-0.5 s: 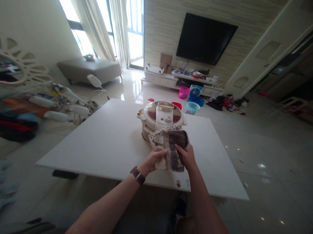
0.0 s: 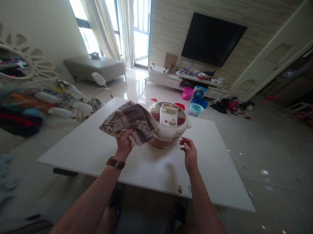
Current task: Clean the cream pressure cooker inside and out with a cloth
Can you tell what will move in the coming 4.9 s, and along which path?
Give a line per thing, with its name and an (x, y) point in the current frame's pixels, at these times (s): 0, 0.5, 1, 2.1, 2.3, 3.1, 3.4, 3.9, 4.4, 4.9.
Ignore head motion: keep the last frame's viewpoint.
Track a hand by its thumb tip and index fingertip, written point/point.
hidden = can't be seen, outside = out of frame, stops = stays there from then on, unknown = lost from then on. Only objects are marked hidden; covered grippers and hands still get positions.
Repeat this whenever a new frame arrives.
brown and beige patterned cloth: (129, 124) (158, 128) (159, 126) (148, 119) (140, 124) (142, 131) (155, 144) (143, 134) (157, 150) (146, 143)
left hand: (132, 128)/(131, 125) (159, 138)/(157, 125) (163, 137)/(161, 122) (147, 125)/(145, 118) (143, 131)/(143, 128) (148, 140)/(146, 134) (164, 153)/(158, 142) (149, 137)/(145, 132) (159, 154)/(159, 149) (148, 145)/(147, 142)
right hand: (184, 143)/(182, 139) (180, 143)/(178, 141) (183, 143)/(180, 142) (187, 144)/(183, 143) (185, 144)/(182, 143) (178, 142)/(177, 141) stops

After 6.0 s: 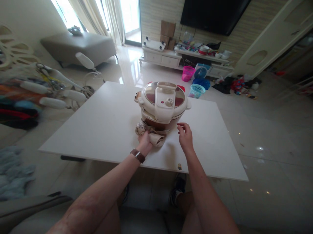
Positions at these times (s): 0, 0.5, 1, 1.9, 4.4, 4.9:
brown and beige patterned cloth: (151, 133) (136, 121) (138, 119) (153, 132) (154, 138) (162, 142)
left hand: (150, 131)/(148, 129) (137, 120)/(135, 117) (142, 121)/(140, 118) (157, 136)/(156, 135) unknown
right hand: (179, 125)/(177, 125) (179, 126)/(177, 125) (178, 125)/(176, 126) (177, 125)/(175, 127) (170, 132)/(167, 131) (168, 138)/(165, 134)

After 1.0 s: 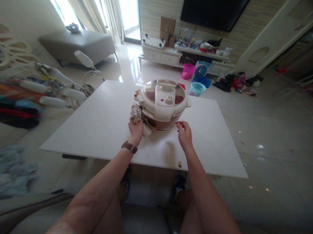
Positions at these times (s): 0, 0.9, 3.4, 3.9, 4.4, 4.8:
brown and beige patterned cloth: (137, 117) (153, 130) (154, 137) (162, 140) (206, 120) (164, 95)
left hand: (142, 120)/(140, 117) (157, 134)/(156, 133) unknown
right hand: (178, 123)/(175, 124) (177, 123)/(174, 125) (170, 130)/(167, 129) (168, 136)/(165, 132) (215, 117)/(220, 112) (163, 107)/(158, 95)

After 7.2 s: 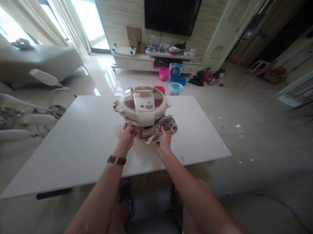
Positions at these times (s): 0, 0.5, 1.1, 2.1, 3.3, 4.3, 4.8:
brown and beige patterned cloth: (159, 129) (163, 125) (168, 117) (160, 109) (157, 104) (168, 117) (170, 123)
left hand: (133, 118)/(131, 124) (133, 119)/(130, 125) (133, 119)/(130, 125) (132, 119)/(131, 125) (132, 120)/(131, 125) (139, 124)/(136, 124) (129, 126)/(128, 127)
right hand: (162, 125)/(163, 124) (162, 123)/(164, 121) (163, 121)/(165, 120) (158, 123)/(160, 111) (155, 119)/(151, 104) (163, 122)/(165, 119) (171, 122)/(173, 121)

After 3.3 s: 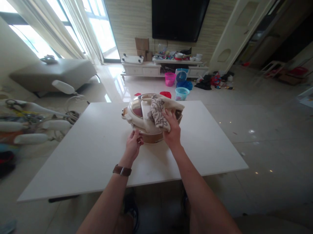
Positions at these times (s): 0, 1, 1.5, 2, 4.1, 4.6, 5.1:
brown and beige patterned cloth: (165, 112) (176, 125) (178, 131) (177, 127) hidden (214, 152) (201, 165)
cream pressure cooker body: (151, 129) (151, 129) (148, 132) (140, 138) (145, 138) (142, 140) (131, 139)
cream pressure cooker lid: (148, 110) (148, 110) (146, 113) (136, 119) (141, 116) (138, 118) (136, 118)
left hand: (140, 128)/(138, 133) (147, 132)/(143, 132) (137, 135)/(135, 135) (114, 142)/(114, 141) (117, 133)/(116, 136) (116, 132)/(117, 137) (113, 132)/(117, 136)
right hand: (162, 128)/(159, 113) (170, 130)/(172, 126) (178, 130)/(180, 128) (177, 127)/(179, 125) unknown

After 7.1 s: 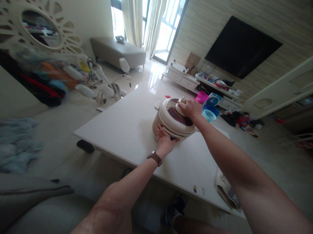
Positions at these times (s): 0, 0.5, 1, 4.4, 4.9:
brown and beige patterned cloth: (226, 190) (226, 190) hidden hidden (233, 183)
cream pressure cooker lid: (178, 116) (177, 115) (176, 116) (194, 157) (193, 159)
left hand: (180, 138)/(159, 124) (180, 138)/(160, 125) (178, 137)/(159, 124) (181, 149)/(179, 149) (180, 149)/(179, 150)

